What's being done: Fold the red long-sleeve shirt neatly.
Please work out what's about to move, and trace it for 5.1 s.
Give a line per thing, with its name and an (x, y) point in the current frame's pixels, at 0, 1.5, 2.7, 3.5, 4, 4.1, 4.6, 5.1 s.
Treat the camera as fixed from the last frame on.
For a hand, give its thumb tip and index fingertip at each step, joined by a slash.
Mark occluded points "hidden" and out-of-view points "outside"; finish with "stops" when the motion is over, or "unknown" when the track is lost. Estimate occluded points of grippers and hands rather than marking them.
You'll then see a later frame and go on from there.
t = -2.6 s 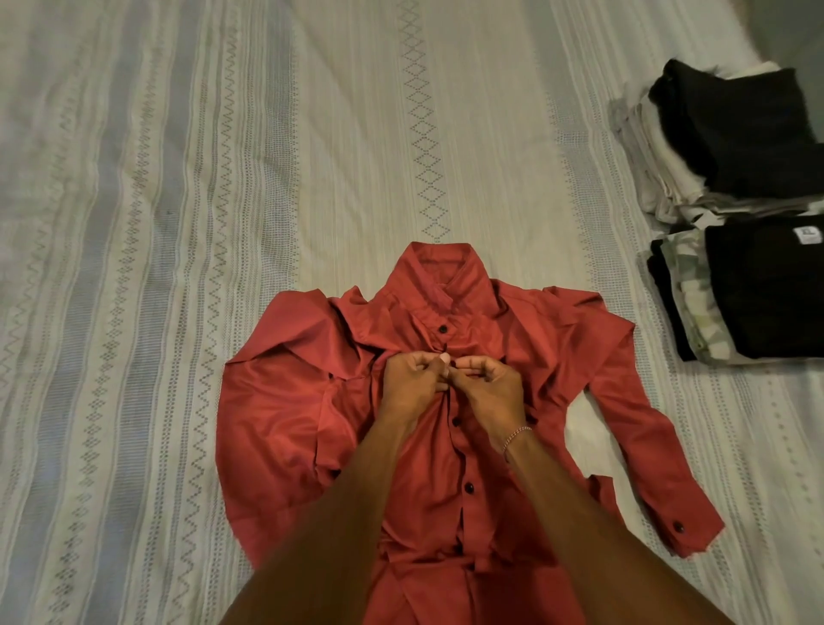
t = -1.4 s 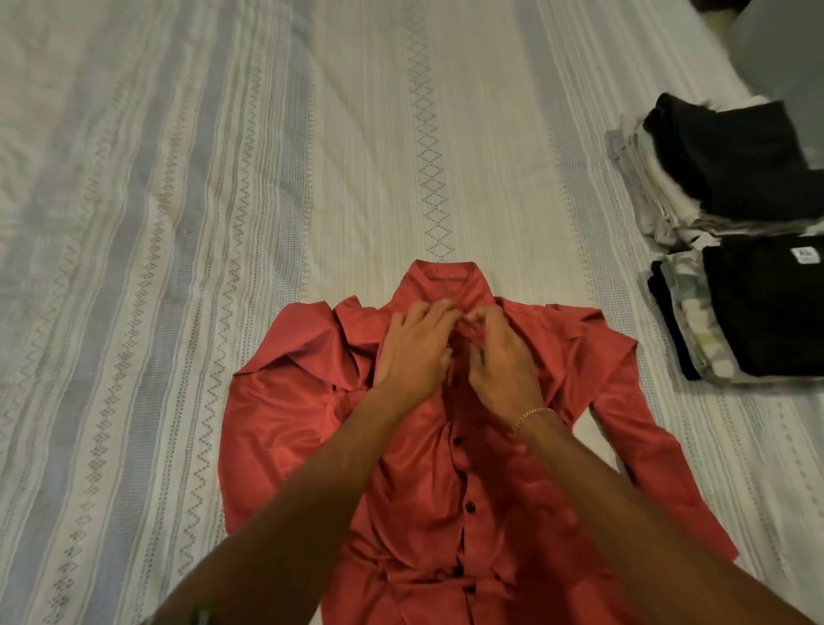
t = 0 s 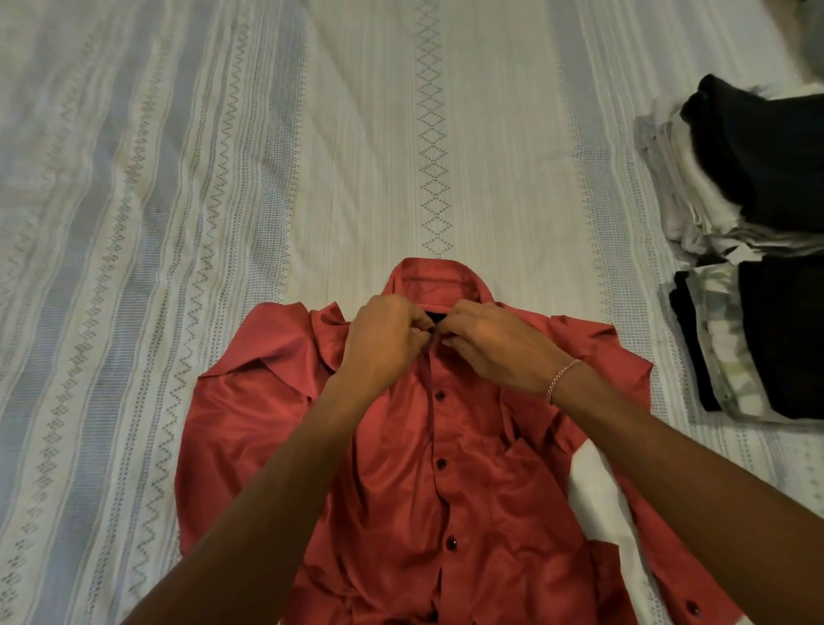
red long-sleeve shirt: (444, 522) (445, 515) (443, 519) (441, 514) (441, 512) (442, 513) (443, 507) (440, 496)
left hand: (416, 332)/(433, 331) (431, 342)/(434, 338) (433, 345)/(430, 336) (433, 346)/(431, 345) (429, 346)/(429, 346) (431, 341)/(431, 344) (421, 320)/(428, 352) (402, 291)/(401, 301)
right hand: (448, 334)/(438, 334) (442, 338)/(444, 329) (444, 337)/(442, 344) (443, 335)/(437, 340) (431, 347)/(439, 350) (441, 337)/(436, 342) (453, 351)/(463, 373) (479, 310)/(481, 336)

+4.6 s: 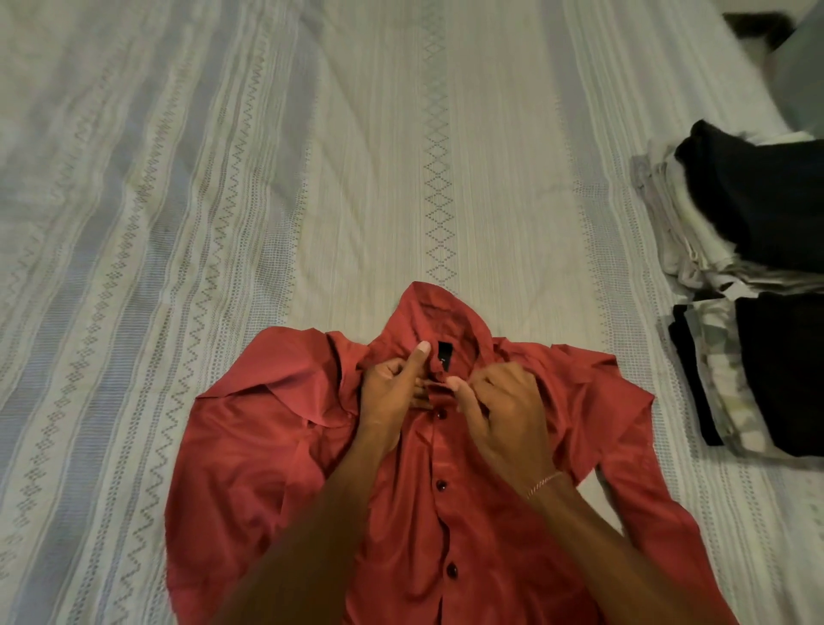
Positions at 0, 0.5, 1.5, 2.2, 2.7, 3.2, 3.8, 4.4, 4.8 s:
red long-sleeve shirt: (444, 541) (441, 529) (435, 542) (441, 548) (439, 551) (435, 548) (436, 532) (431, 499) outside
left hand: (425, 345)/(430, 378) (405, 315)/(405, 326) (406, 276)/(388, 313) (428, 312)/(419, 313) (408, 280)/(383, 308) (372, 319)/(368, 337) (395, 316)/(394, 343) (317, 264)/(294, 276) unknown
right hand: (457, 378)/(466, 400) (483, 337)/(484, 363) (494, 298)/(486, 317) (485, 308)/(486, 320) (502, 310)/(507, 307) (501, 332)/(503, 328) (493, 332)/(489, 330) (554, 270)/(539, 282) unknown

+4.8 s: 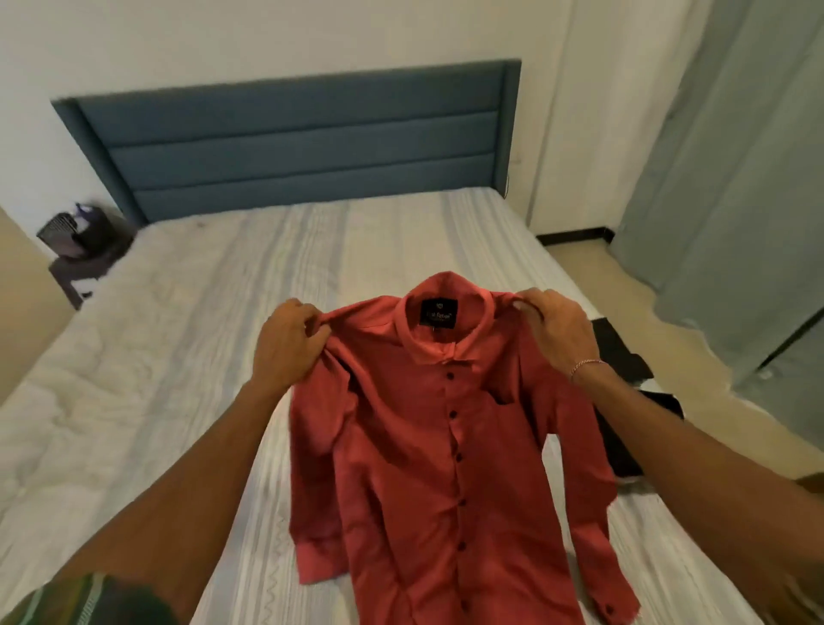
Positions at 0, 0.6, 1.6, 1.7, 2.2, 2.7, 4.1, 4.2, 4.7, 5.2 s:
red long-sleeve shirt: (451, 470) (477, 309) (528, 377) (526, 360) (520, 310) (521, 327) (489, 348) (479, 322) (486, 362) (488, 341)
left hand: (323, 326)/(318, 330) (284, 167)/(286, 161) (268, 73)/(292, 147) (287, 80)/(288, 140) (351, 110)/(321, 85) (319, 100)/(317, 105) (244, 73)/(220, 84) (235, 34)/(218, 45) (243, 3)/(242, 42) outside/(211, 12)
right hand: (519, 301)/(516, 305) (642, 92)/(627, 109) (637, 60)/(698, 54) (637, 29)/(698, 35) (653, 9)/(714, 20) (632, 94)/(665, 70) (645, 11)/(635, 22) (647, 2)/(652, 14) outside/(670, 33) (683, 1)/(693, 49)

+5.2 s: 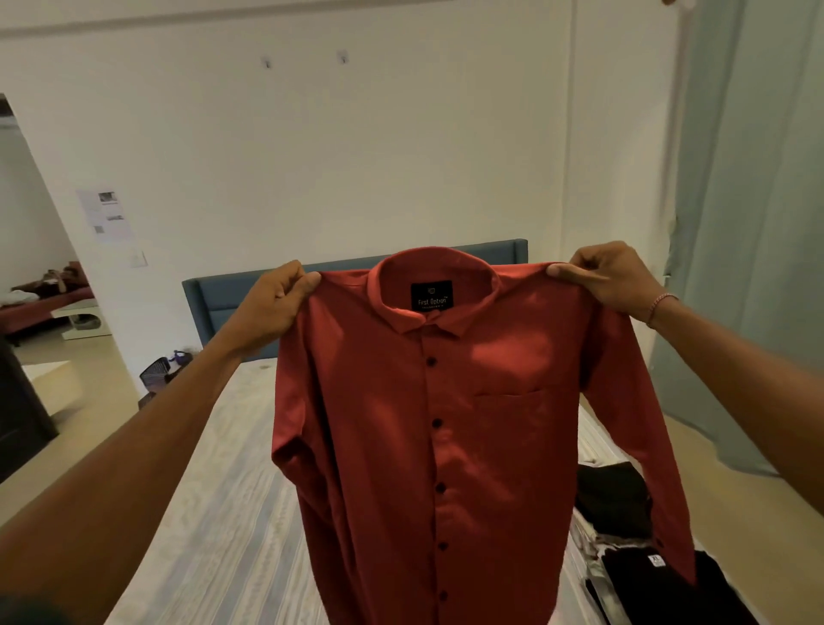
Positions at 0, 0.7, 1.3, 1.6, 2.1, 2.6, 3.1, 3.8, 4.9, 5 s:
red long-sleeve shirt: (451, 470) (439, 475) (445, 486) (434, 488) (449, 486) (451, 482) (424, 475) (402, 454) (401, 491) (397, 498)
left hand: (319, 274)/(302, 295) (335, 300)/(318, 299) (351, 300)/(370, 301) (419, 315)/(419, 315) (408, 335)/(419, 343) (392, 322)/(424, 333) (392, 303)/(429, 300) (280, 299)/(275, 316) (290, 335)/(288, 342) (289, 342)/(289, 343)
right hand: (549, 267)/(568, 285) (537, 285)/(547, 285) (449, 278)/(463, 291) (410, 290)/(401, 306) (421, 308)/(413, 328) (447, 296)/(440, 295) (418, 324)/(416, 319) (509, 307)/(525, 311) (520, 336)/(511, 331) (523, 340)/(519, 329)

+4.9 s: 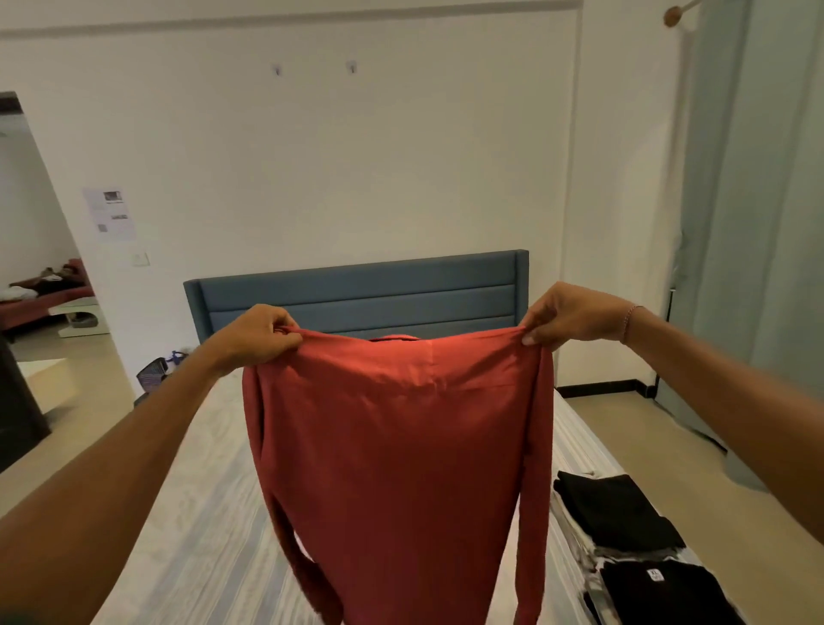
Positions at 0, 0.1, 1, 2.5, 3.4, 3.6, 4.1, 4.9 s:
red long-sleeve shirt: (406, 496) (401, 504) (414, 519) (417, 493) outside outside outside outside
left hand: (298, 338)/(296, 344) (298, 344)/(298, 345) (304, 372)/(301, 386) (306, 331)/(297, 336) (167, 445)/(154, 450) (182, 472)/(170, 466) (310, 511)/(296, 520) (366, 544)/(355, 555)
right hand: (526, 344)/(518, 340) (530, 349)/(526, 337) (547, 364)/(543, 355) (549, 317)/(535, 313) (616, 406)/(627, 402) (640, 434)/(660, 435) (544, 504)/(562, 509) (500, 551)/(510, 549)

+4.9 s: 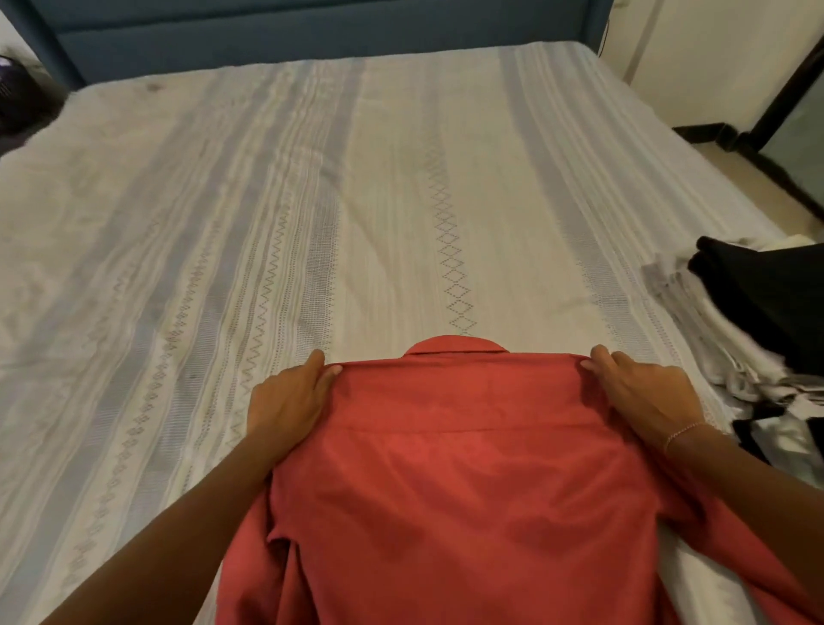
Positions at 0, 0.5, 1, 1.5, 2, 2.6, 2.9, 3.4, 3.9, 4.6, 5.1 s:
red long-sleeve shirt: (470, 548) (445, 523) (446, 508) (443, 496) (446, 531) stops
left hand: (335, 363)/(316, 379) (307, 350)/(284, 362) (343, 340)/(328, 334) (378, 313)/(375, 310) (414, 377)/(409, 346) (417, 417)/(403, 372) (348, 432)/(326, 394) (349, 512)/(335, 464) (371, 624)/(338, 561) outside outside
right hand: (588, 373)/(608, 369) (540, 338)/(558, 337) (520, 325)/(533, 324) (464, 302)/(468, 301) (421, 380)/(421, 345) (439, 412)/(451, 371) (524, 413)/(541, 382) (530, 487)/(549, 447) (539, 597)/(563, 542) outside outside

